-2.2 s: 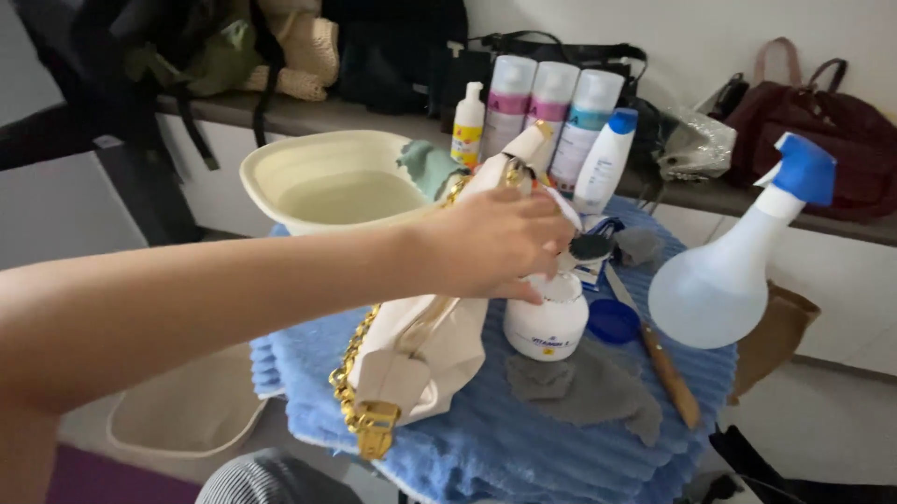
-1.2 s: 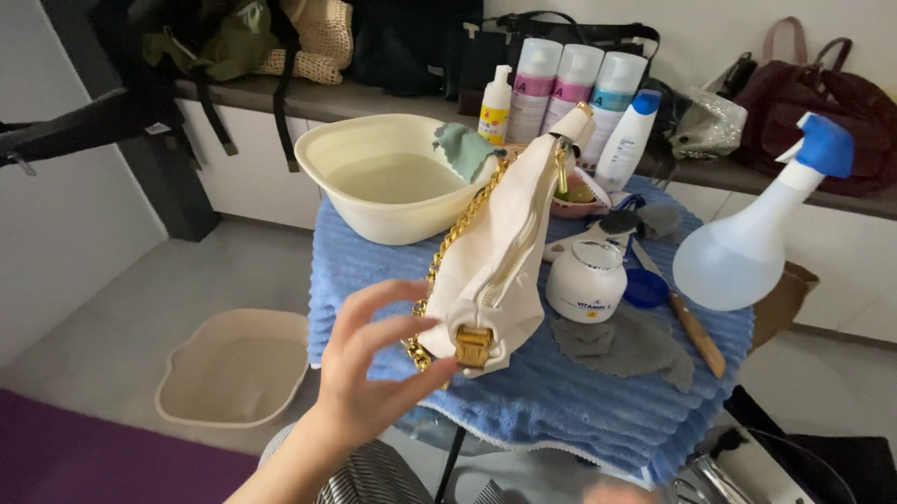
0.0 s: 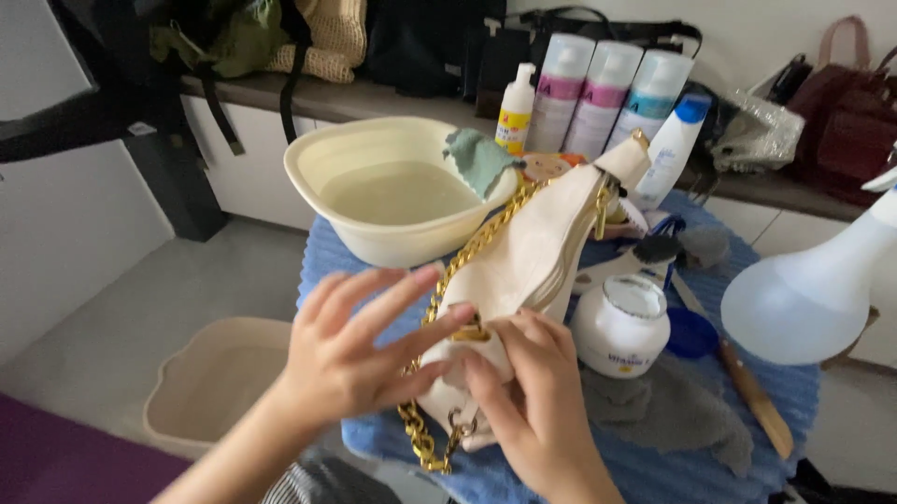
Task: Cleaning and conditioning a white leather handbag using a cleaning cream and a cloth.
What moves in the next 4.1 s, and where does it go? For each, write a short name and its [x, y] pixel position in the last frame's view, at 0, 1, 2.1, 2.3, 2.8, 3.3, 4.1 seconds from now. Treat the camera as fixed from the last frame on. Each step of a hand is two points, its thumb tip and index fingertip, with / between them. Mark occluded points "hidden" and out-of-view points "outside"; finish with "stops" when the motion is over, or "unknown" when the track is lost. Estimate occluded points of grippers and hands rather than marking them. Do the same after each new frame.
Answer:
left hand: [451, 353]/[469, 308] [425, 357]/[463, 301] [436, 364]/[472, 302] [440, 349]/[472, 288] [452, 345]/[488, 292] [456, 361]/[492, 296] [466, 329]/[480, 299]

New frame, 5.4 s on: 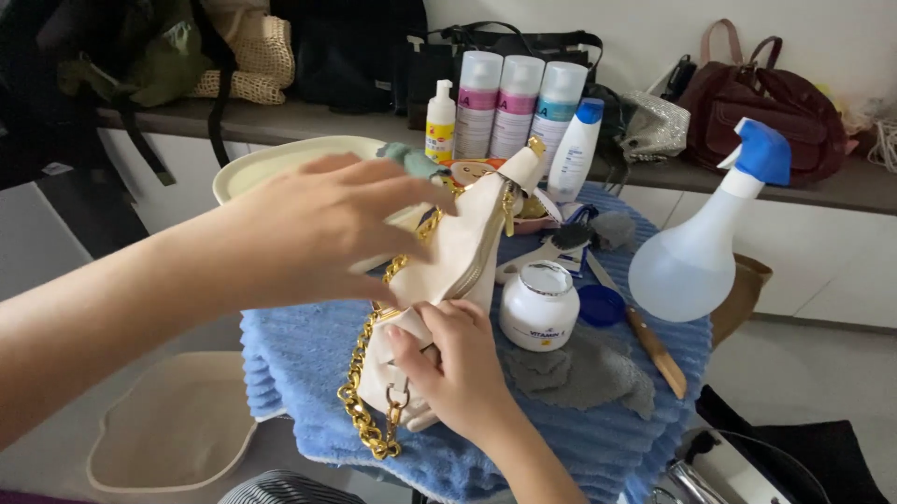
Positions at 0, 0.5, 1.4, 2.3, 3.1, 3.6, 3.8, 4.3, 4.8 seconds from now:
white leather handbag with gold chain: [454, 274] [462, 303] [455, 310] [443, 277] [439, 282] [442, 282] [438, 278] [439, 282] [432, 276]
left hand: [400, 309]/[418, 269] [548, 304]/[546, 285] [551, 308]/[547, 296] [287, 308]/[346, 289] [371, 385]/[389, 297] [373, 383]/[392, 297] [382, 391]/[401, 301] [333, 309]/[370, 272] [346, 323]/[386, 292]
right hand: [392, 329]/[419, 358] [408, 334]/[415, 355] [409, 338]/[401, 324] [401, 336]/[411, 332] [398, 337]/[398, 331] [398, 337]/[402, 339] [397, 337]/[403, 341] [396, 339]/[395, 337] [384, 333]/[388, 323]

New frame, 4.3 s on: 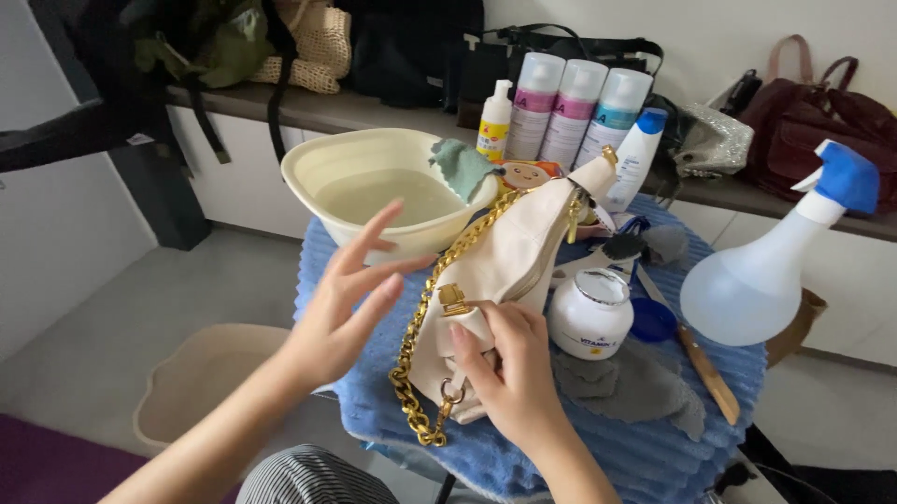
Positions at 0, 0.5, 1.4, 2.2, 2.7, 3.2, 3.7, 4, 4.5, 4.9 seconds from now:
left hand: [404, 292]/[436, 261] [421, 307]/[455, 281] [437, 285]/[458, 297] [432, 337]/[448, 299] [463, 378]/[477, 291] [425, 375]/[459, 288] [422, 385]/[463, 306] [420, 372]/[460, 295] [417, 383]/[462, 308] [428, 390]/[470, 304]

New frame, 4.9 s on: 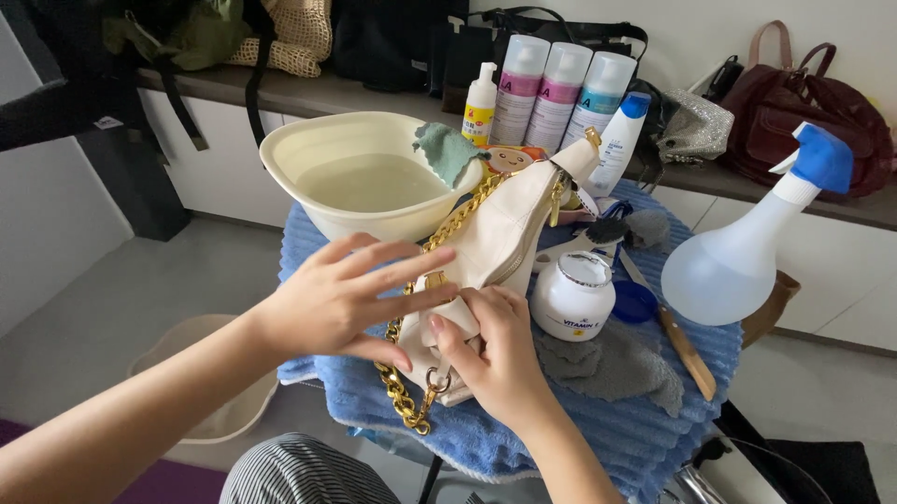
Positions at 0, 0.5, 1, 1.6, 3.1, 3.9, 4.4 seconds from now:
left hand: [413, 373]/[454, 287] [415, 360]/[453, 278] [405, 359]/[444, 278] [382, 242]/[436, 238] [421, 381]/[438, 285] [406, 271]/[452, 303] [384, 300]/[433, 309]
right hand: [436, 321]/[440, 324] [436, 323]/[438, 321] [436, 322]/[434, 319] [433, 322]/[428, 309] [439, 317]/[433, 304] [435, 317]/[425, 288] [435, 321]/[434, 300]

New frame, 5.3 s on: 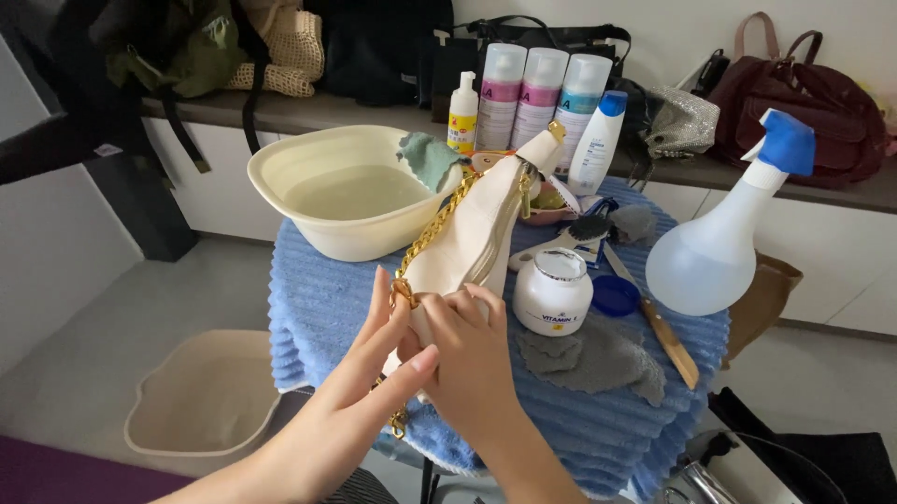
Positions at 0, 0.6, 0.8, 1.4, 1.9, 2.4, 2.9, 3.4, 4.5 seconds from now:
left hand: [430, 353]/[406, 288] [425, 360]/[398, 290] [453, 369]/[434, 333] [395, 299]/[385, 216] [399, 302]/[425, 280] [416, 304]/[426, 285] [379, 316]/[394, 284] [397, 333]/[405, 288] [382, 313]/[386, 268]
right hand: [404, 326]/[407, 321] [401, 328]/[413, 314] [402, 324]/[411, 322] [396, 332]/[400, 314] [416, 324]/[409, 308] [415, 323]/[419, 309] [412, 323]/[419, 314] [414, 323]/[423, 311] [410, 323]/[417, 308]

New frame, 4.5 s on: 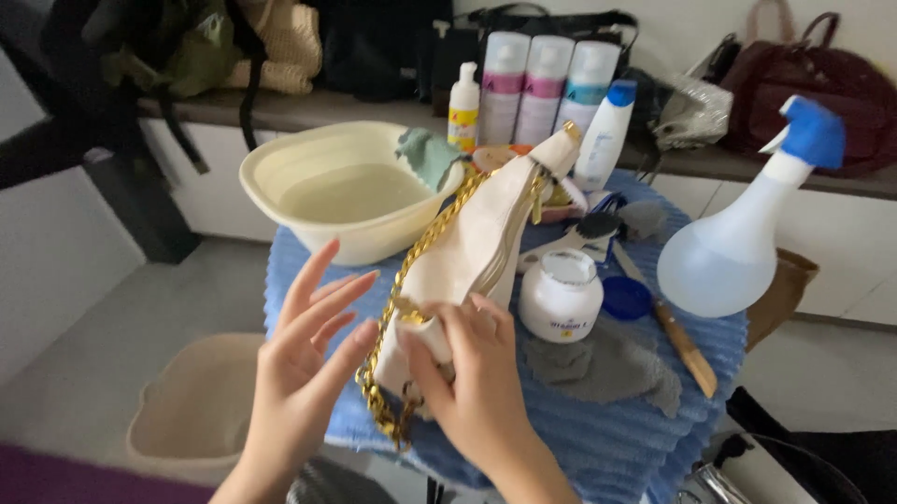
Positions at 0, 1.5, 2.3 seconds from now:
left hand: [374, 333]/[379, 282] [390, 371]/[375, 357] [390, 373]/[367, 347]
right hand: [406, 340]/[414, 323] [395, 361]/[384, 335] [385, 367]/[392, 331]

